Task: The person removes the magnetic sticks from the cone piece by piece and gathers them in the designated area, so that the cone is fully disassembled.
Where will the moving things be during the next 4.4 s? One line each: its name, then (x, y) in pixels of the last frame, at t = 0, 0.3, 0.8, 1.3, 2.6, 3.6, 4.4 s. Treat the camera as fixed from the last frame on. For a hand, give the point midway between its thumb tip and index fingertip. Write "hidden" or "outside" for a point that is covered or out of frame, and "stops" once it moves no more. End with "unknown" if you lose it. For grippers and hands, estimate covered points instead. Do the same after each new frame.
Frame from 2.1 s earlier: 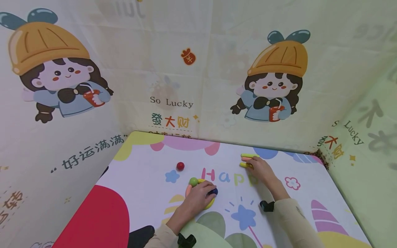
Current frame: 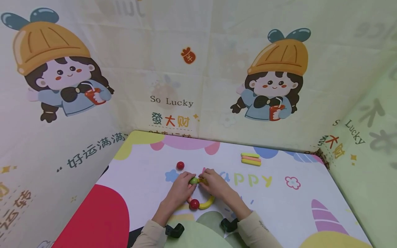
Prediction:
green magnetic ball: (194, 181) (194, 181) (194, 180) (191, 179) (176, 185) (175, 188) (172, 190)
curved pink magnetic stick: (190, 198) (189, 199) (189, 198) (188, 197) (182, 199) (183, 201) (178, 200)
curved yellow magnetic stick: (203, 180) (203, 180) (205, 179) (206, 179) (224, 193) (226, 199) (226, 200)
left hand: (196, 182) (195, 182) (195, 182) (193, 182) (177, 185) (180, 187) (207, 192)
right hand: (198, 183) (196, 183) (196, 182) (202, 181) (225, 185) (228, 192) (225, 202)

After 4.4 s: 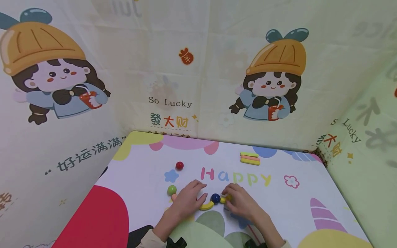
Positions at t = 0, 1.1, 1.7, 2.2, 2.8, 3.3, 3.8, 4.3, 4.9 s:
curved yellow magnetic stick: (226, 200) (226, 200) (228, 198) (230, 200) (233, 188) (239, 177) (249, 172) (257, 170) (259, 169)
left hand: (206, 193) (219, 201) stops
right hand: (224, 201) (221, 204) (225, 202) (230, 204) (232, 192) (239, 180) (250, 175) (259, 173) (262, 172)

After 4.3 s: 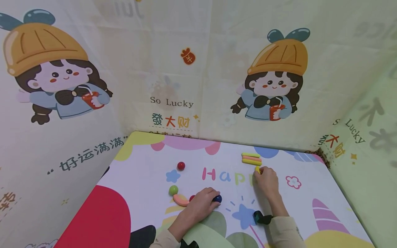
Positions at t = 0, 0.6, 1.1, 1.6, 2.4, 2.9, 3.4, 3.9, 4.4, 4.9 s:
left hand: (220, 201) (220, 201) (221, 202) (218, 200) (210, 211) stops
right hand: (260, 173) (263, 172) (264, 174) (260, 170) (228, 184) (217, 199) (216, 206) stops

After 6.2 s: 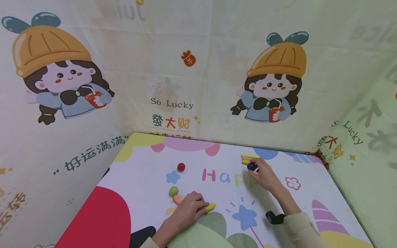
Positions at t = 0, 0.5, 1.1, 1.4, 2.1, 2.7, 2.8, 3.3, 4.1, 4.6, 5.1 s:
red magnetic ball: hidden hidden hidden hidden hidden hidden hidden hidden (194, 200) (201, 198) (204, 197)
dark blue magnetic ball: (252, 166) (264, 161) stops
left hand: (209, 211) (209, 211) (208, 210) (208, 210) (209, 211) (209, 211) (209, 211) (206, 209) (198, 203) (204, 201) (206, 199)
right hand: (251, 167) (263, 162) (268, 161) (269, 163) (268, 163) (268, 162) (269, 161) (267, 159) (245, 171) (221, 189) (212, 203)

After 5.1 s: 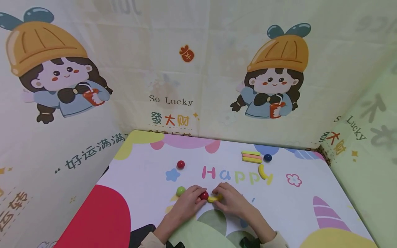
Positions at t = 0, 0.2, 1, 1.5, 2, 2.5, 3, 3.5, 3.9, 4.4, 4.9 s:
curved yellow magnetic stick: (214, 199) (214, 200) (216, 199) (219, 199) (221, 198) (228, 183) (237, 174) (245, 169) (248, 168) (253, 168) (253, 168)
right hand: (213, 202) (211, 204) (213, 203) (216, 203) (221, 202) (228, 186) (237, 177) (245, 171) (248, 170) (255, 170) (254, 168)

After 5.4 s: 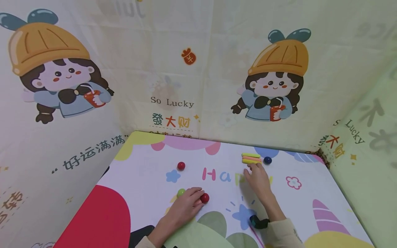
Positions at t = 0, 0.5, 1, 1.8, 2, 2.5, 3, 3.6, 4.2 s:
curved pink magnetic stick: hidden (196, 203) (197, 202) (203, 202) stops
red magnetic ball: (205, 198) (204, 198) (205, 197) (211, 197) (210, 198) (209, 198) (209, 197) (211, 197) (218, 191)
right hand: (248, 170) (235, 176) (221, 186) (208, 200) (207, 201) (207, 202) (207, 202) (208, 201) (214, 195)

